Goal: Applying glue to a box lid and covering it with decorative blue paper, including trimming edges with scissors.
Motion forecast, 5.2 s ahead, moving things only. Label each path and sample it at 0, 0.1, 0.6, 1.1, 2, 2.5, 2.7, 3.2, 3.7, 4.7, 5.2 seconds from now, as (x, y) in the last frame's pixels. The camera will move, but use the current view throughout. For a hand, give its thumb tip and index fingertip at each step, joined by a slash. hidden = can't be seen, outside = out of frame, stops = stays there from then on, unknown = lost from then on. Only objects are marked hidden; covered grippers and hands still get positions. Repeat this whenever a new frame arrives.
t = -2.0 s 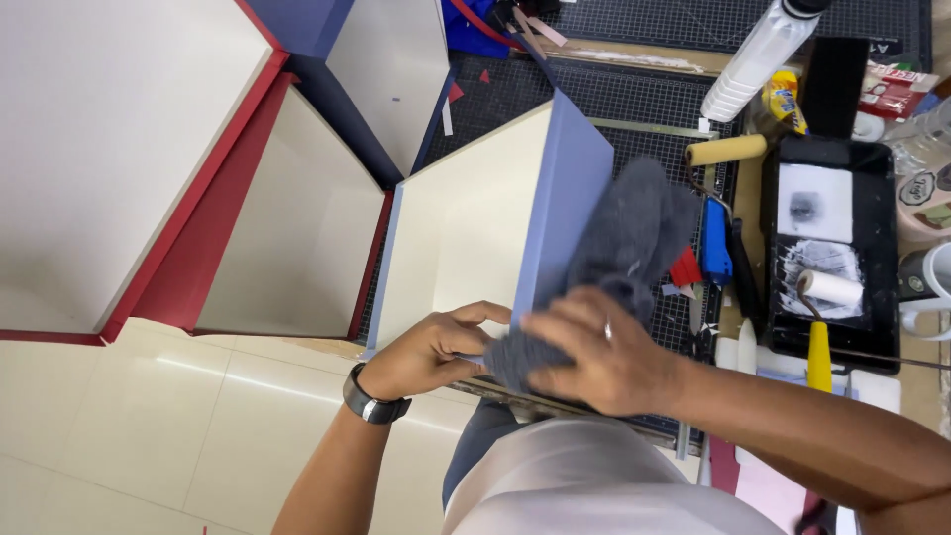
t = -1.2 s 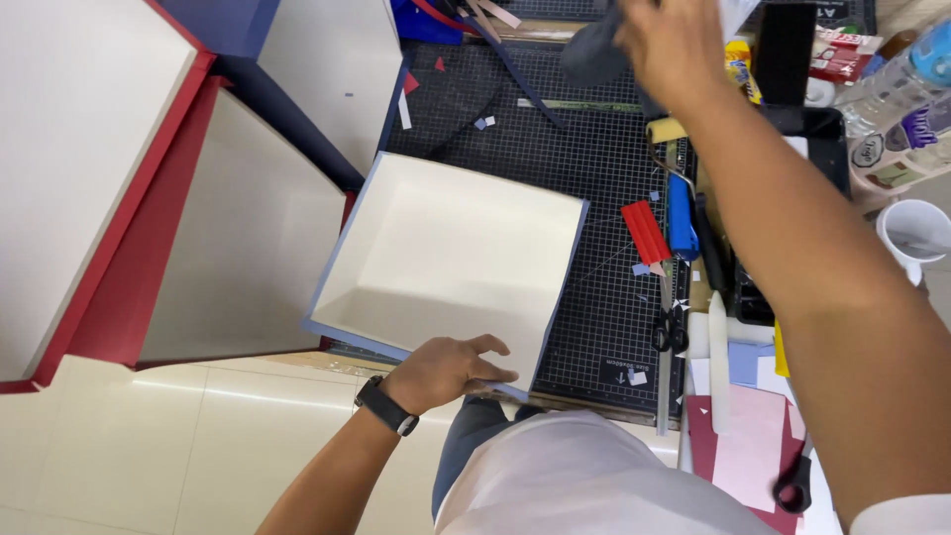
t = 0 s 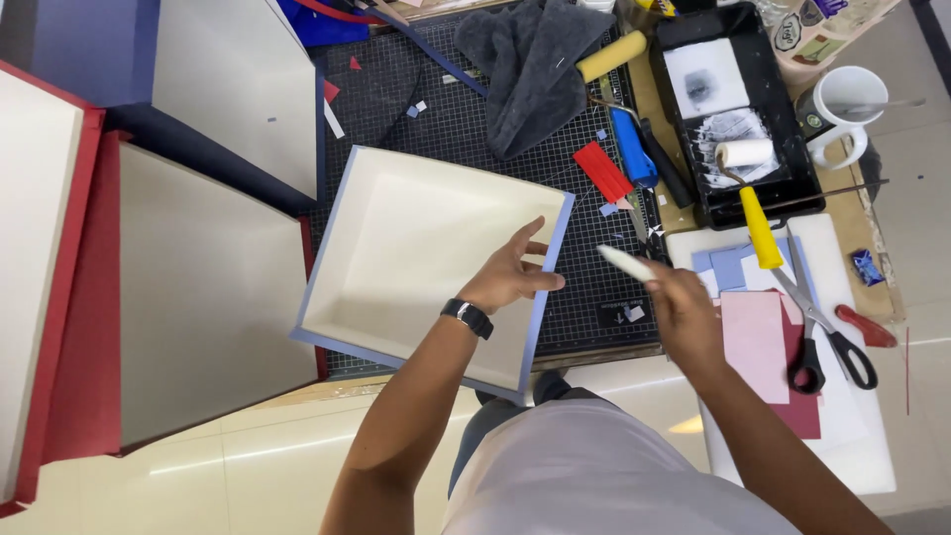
light blue paper-covered box with white interior: (434, 267) (434, 269) (436, 269) (437, 269) (436, 272) (436, 268) (438, 270) (438, 249) (444, 237) (443, 208) (434, 208)
white bone folder: (648, 275) (604, 283) (585, 351) (573, 380) (564, 415) (612, 219) (598, 267) (610, 256) (612, 290) (632, 288) (632, 288)
left hand: (564, 286)/(539, 223) (562, 287)/(537, 226) (564, 286)/(537, 222) (564, 290)/(540, 227) (565, 286)/(541, 227) (573, 294)/(561, 234) (573, 295)/(565, 237) (552, 316)/(563, 264) (533, 327)/(556, 283) (522, 313)/(520, 313) (522, 316)/(518, 316)
right hand: (652, 283)/(648, 271) (622, 287)/(610, 266) (606, 330)/(590, 317) (583, 367)/(568, 356) (572, 395)/(560, 380) (615, 226)/(619, 201) (603, 244)/(599, 227) (614, 243)/(604, 225) (617, 274)/(605, 248) (552, 260)/(556, 238) (536, 307)/(521, 301)

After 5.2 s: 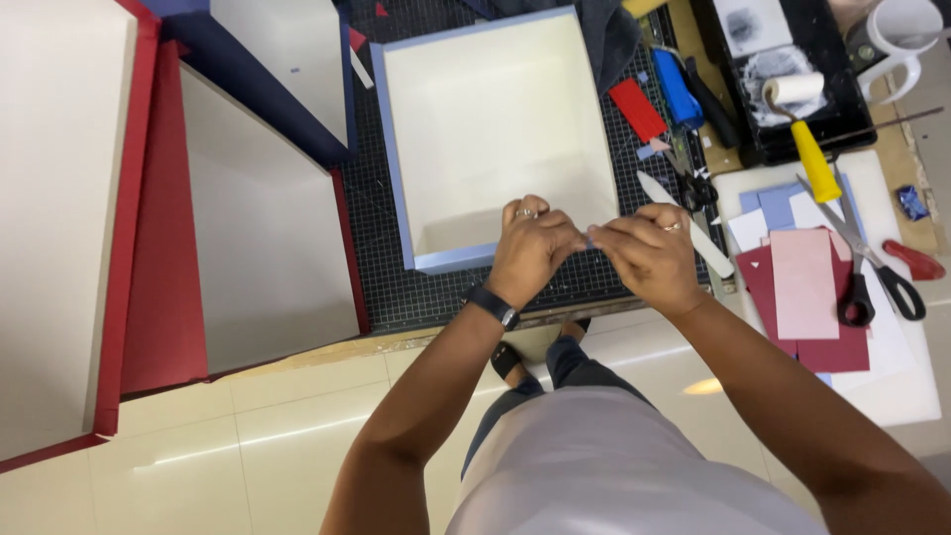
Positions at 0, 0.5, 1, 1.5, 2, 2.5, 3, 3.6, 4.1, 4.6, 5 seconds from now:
light blue paper-covered box with white interior: (498, 137) (498, 143) (493, 148) (487, 153) (485, 155) (485, 161) (491, 152) (494, 141) (496, 125) (501, 178) (496, 198)
white bone folder: (687, 223) (687, 223) (687, 223) (687, 223) (687, 223) (687, 223) (687, 223) (682, 217) (677, 213) (694, 188) (619, 67)
left hand: (589, 248)/(585, 249) (587, 252)/(581, 250) (540, 256)/(537, 252) (493, 260)/(488, 254) (454, 266)/(447, 261) (430, 273)/(419, 264) (430, 268)/(415, 252) (435, 267)/(421, 262) (484, 177)/(465, 132) (512, 58)/(495, 53) (523, 77)/(505, 78)
right hand: (605, 236)/(592, 230) (610, 239)/(600, 241) (561, 249)/(553, 248) (507, 256)/(503, 254) (467, 266)/(463, 263) (446, 272)/(441, 269) (555, 252)/(559, 229) (595, 240)/(610, 233) (682, 219)/(699, 200) (711, 182)/(712, 189) (633, 51)/(624, 55)

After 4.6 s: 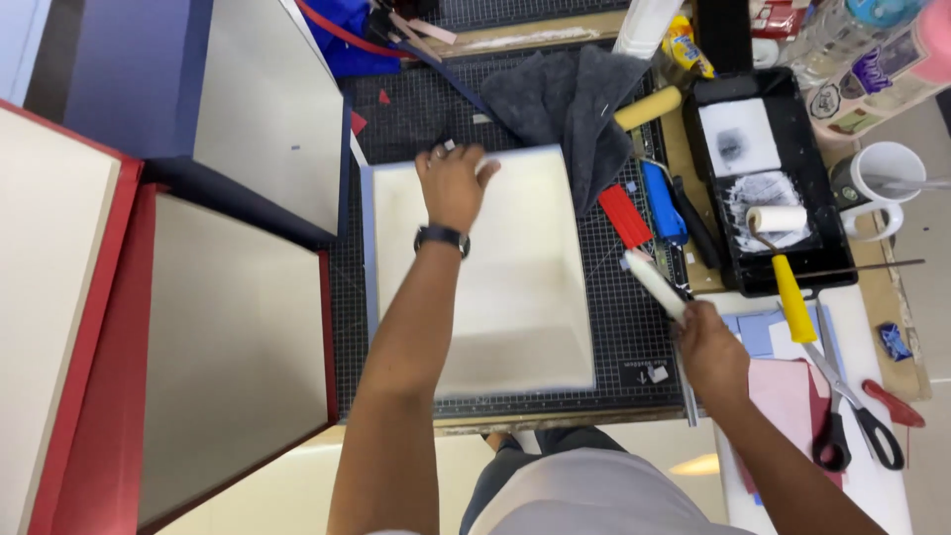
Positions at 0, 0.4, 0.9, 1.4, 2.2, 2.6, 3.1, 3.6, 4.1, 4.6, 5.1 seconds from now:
light blue paper-covered box with white interior: (478, 275) (470, 299) (472, 300) (470, 298) (469, 295) (472, 294) (475, 296) (466, 300) (443, 277) (496, 267) (503, 273)
white bone folder: (672, 302) (602, 180) (601, 166) (599, 154) (607, 147) (587, 194) (597, 187) (677, 274) (665, 305) (634, 366) (600, 354)
left hand: (498, 161)/(483, 153) (506, 184)/(489, 181) (509, 183)/(490, 181) (510, 181)/(490, 178) (507, 181)/(489, 177) (508, 180)/(489, 176) (507, 181)/(490, 167) (426, 207)/(385, 155) (347, 235)/(354, 155) (569, 311)/(630, 262) (600, 337)/(631, 289)
right hand: (685, 308)/(687, 311) (613, 177)/(607, 174) (611, 169)/(605, 166) (602, 172)/(597, 168) (616, 163)/(608, 150) (596, 205)/(592, 186) (606, 201)/(605, 171) (678, 284)/(687, 251) (667, 319)/(676, 283) (635, 373)/(639, 350) (603, 364)/(603, 337)

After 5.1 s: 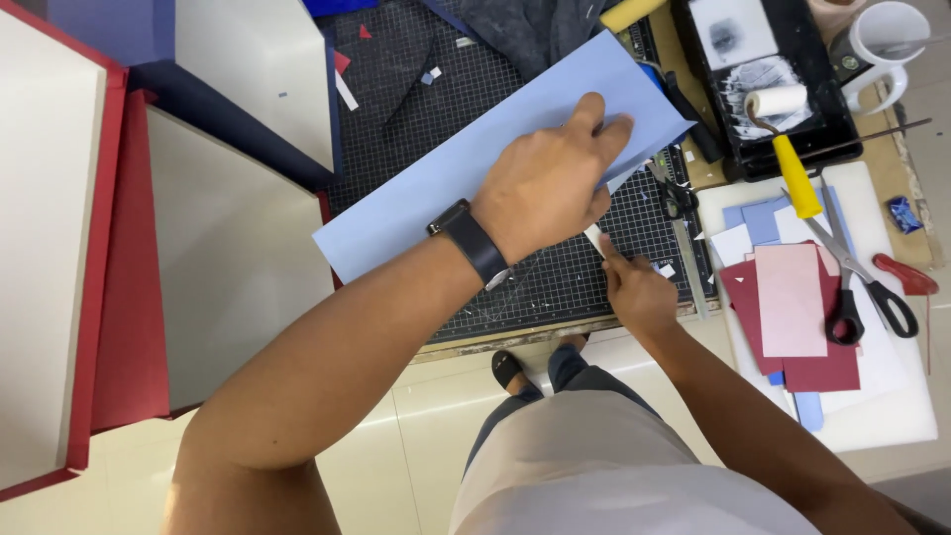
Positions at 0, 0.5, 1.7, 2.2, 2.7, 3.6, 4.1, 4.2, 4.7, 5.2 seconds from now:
light blue paper-covered box with white interior: (499, 160) (506, 161) (493, 135) (512, 145) (530, 159) (535, 157) (533, 154) (532, 163) (539, 150) (485, 220)
white bone folder: (605, 248) (616, 234) (630, 276) (619, 253) (618, 263) (601, 258) (579, 268) (601, 261) (541, 300) (587, 265)
left hand: (596, 185)/(622, 123) (593, 185)/(615, 130) (367, 197)/(329, 162) (562, 339)/(551, 301) (560, 218)/(549, 206) (545, 231)/(549, 208) (525, 241)/(543, 206) (523, 246)/(541, 211) (539, 225)/(551, 203) (491, 267)/(460, 171)
right hand: (610, 262)/(606, 235) (616, 249)/(611, 222) (633, 296)/(634, 265) (617, 267)/(617, 238) (617, 275)/(618, 247) (598, 279)/(599, 248) (584, 282)/(585, 252) (593, 277)/(596, 249) (555, 323)/(554, 305) (578, 284)/(600, 277)

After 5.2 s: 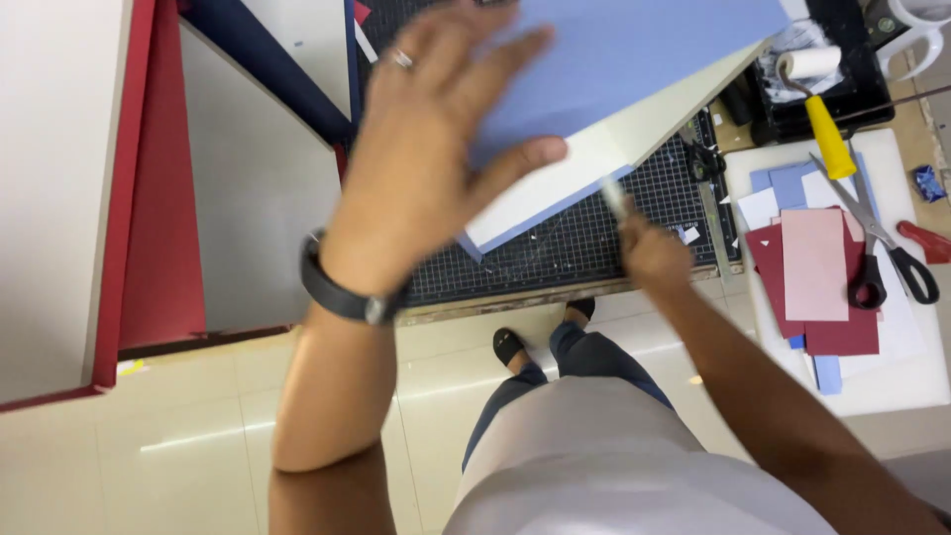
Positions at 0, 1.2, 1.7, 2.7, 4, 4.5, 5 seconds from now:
light blue paper-covered box with white interior: (580, 92) (567, 100) (557, 105) (559, 117) (564, 119) (571, 118) (575, 113)
white bone folder: (621, 213) (516, 272) (572, 226) (521, 281) (521, 266) (523, 267) (541, 266)
left hand: (577, 150)/(559, 31) (541, 175)/(509, 32) (549, 177)/(505, 41) (553, 178)/(506, 51) (548, 181)/(508, 57) (555, 176)/(513, 54) (551, 184)/(510, 56)
right hand: (612, 231)/(632, 227) (540, 282)/(530, 269) (567, 253)/(561, 239) (534, 284)/(527, 260) (535, 282)/(515, 257) (530, 286)/(514, 257) (557, 269)/(564, 269)

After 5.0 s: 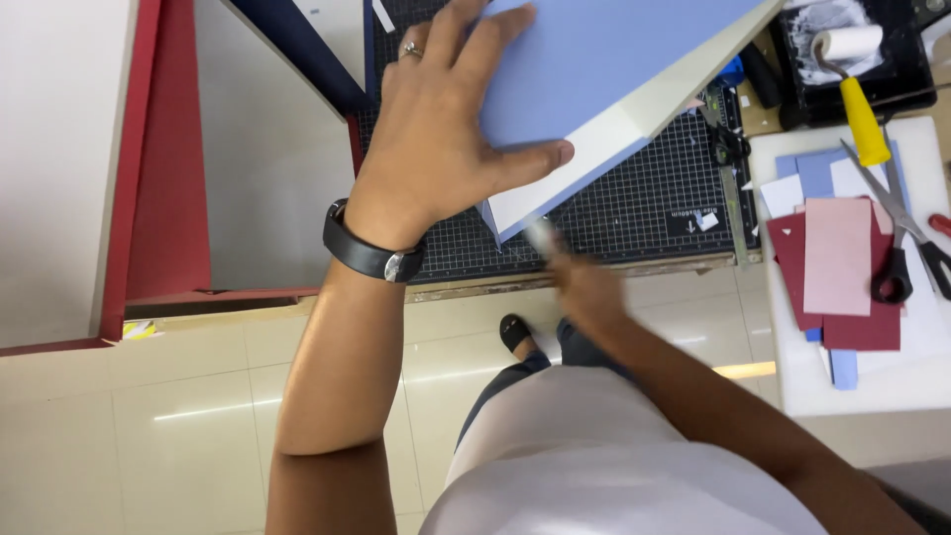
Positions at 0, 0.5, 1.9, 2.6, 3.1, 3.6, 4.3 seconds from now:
light blue paper-covered box with white interior: (590, 77) (591, 74) (591, 72) (593, 62) (593, 54) (590, 54) (592, 64)
white bone folder: (550, 250) (587, 223) (641, 182) (665, 156) (624, 181) (544, 251) (590, 211)
left hand: (562, 154)/(524, 16) (556, 155)/(519, 10) (549, 168)/(520, 13) (548, 169)/(522, 12) (562, 153)/(522, 7) (570, 145)/(525, 10) (524, 236)/(388, 60)
right hand: (565, 253)/(573, 254) (590, 238)/(590, 223) (646, 185)/(649, 151) (662, 169)/(665, 141) (622, 202)/(625, 184) (567, 263)/(558, 236) (607, 221)/(609, 223)

